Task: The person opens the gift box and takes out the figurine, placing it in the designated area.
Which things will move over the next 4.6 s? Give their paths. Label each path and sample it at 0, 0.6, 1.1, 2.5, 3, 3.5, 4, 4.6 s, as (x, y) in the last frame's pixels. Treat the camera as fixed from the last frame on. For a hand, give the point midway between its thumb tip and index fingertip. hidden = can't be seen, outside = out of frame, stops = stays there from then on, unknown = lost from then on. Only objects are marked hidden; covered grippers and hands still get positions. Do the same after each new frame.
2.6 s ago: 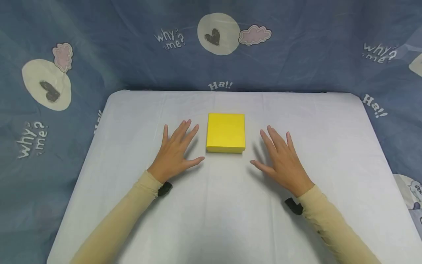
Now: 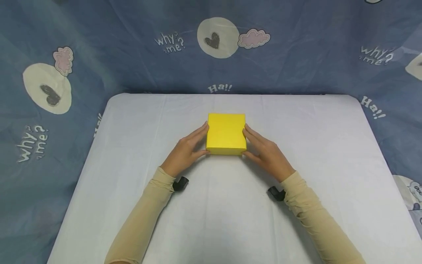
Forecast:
yellow box lid: (226, 132) (225, 129) (212, 129) (179, 128) (176, 133) stops
left hand: (203, 139) (198, 137) (185, 134) (153, 128) (150, 135) (152, 135) stops
right hand: (237, 142) (237, 140) (228, 134) (191, 124) (188, 130) (187, 127) stops

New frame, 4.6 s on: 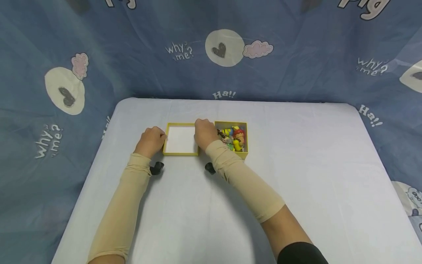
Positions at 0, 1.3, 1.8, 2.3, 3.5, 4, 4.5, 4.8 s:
left hand: (160, 136) (169, 132) (200, 135) (211, 137) (214, 137) stops
right hand: (191, 130) (197, 129) (222, 132) (229, 135) (229, 132) stops

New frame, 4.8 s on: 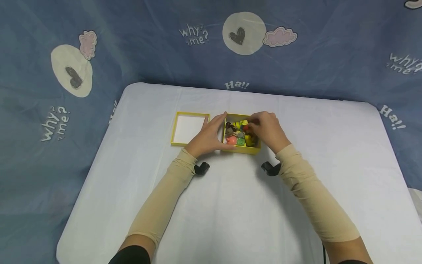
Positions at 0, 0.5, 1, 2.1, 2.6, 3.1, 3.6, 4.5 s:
red and tan figurine with yellow top: (248, 128) (247, 129) (247, 130) (247, 130) (247, 129) (250, 124) (255, 124) (274, 127)
right hand: (242, 123) (241, 125) (236, 130) (239, 130) (239, 128) (243, 124) (248, 123) (268, 125)

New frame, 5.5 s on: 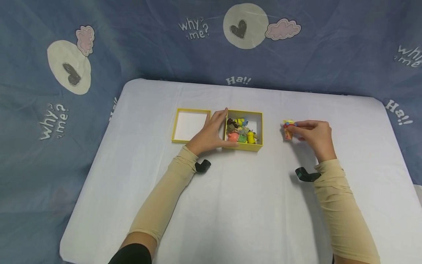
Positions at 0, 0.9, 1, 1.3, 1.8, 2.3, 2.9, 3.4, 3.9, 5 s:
right hand: (284, 126) (286, 126) (286, 126) (284, 126) (283, 127) (284, 128) (285, 127) (287, 126) (285, 123) (255, 131)

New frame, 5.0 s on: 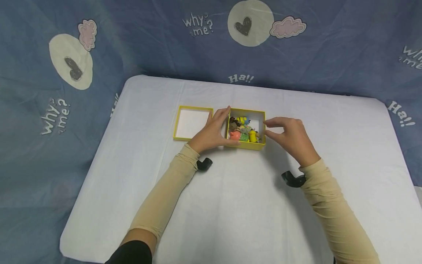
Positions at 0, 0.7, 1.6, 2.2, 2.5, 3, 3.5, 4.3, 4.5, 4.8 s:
right hand: (257, 130) (241, 136) (236, 138) (234, 139) (234, 139) (234, 139) (233, 138) (231, 137) (232, 136) (233, 134)

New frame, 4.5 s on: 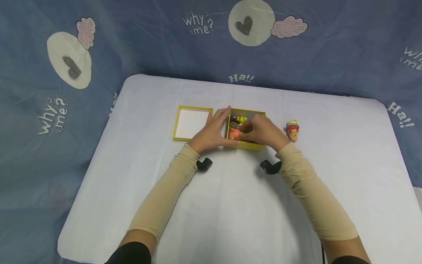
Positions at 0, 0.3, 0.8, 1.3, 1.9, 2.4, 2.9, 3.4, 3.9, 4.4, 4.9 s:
yellow figurine with pink hat and green outfit: (237, 134) (238, 132) (240, 132) (242, 130) (245, 125) (249, 122) (258, 121) (268, 121) (280, 122) (290, 123) (300, 124)
right hand: (232, 136) (233, 134) (235, 132) (237, 129) (241, 124) (246, 122) (256, 121) (266, 121) (278, 123) (289, 124) (298, 125)

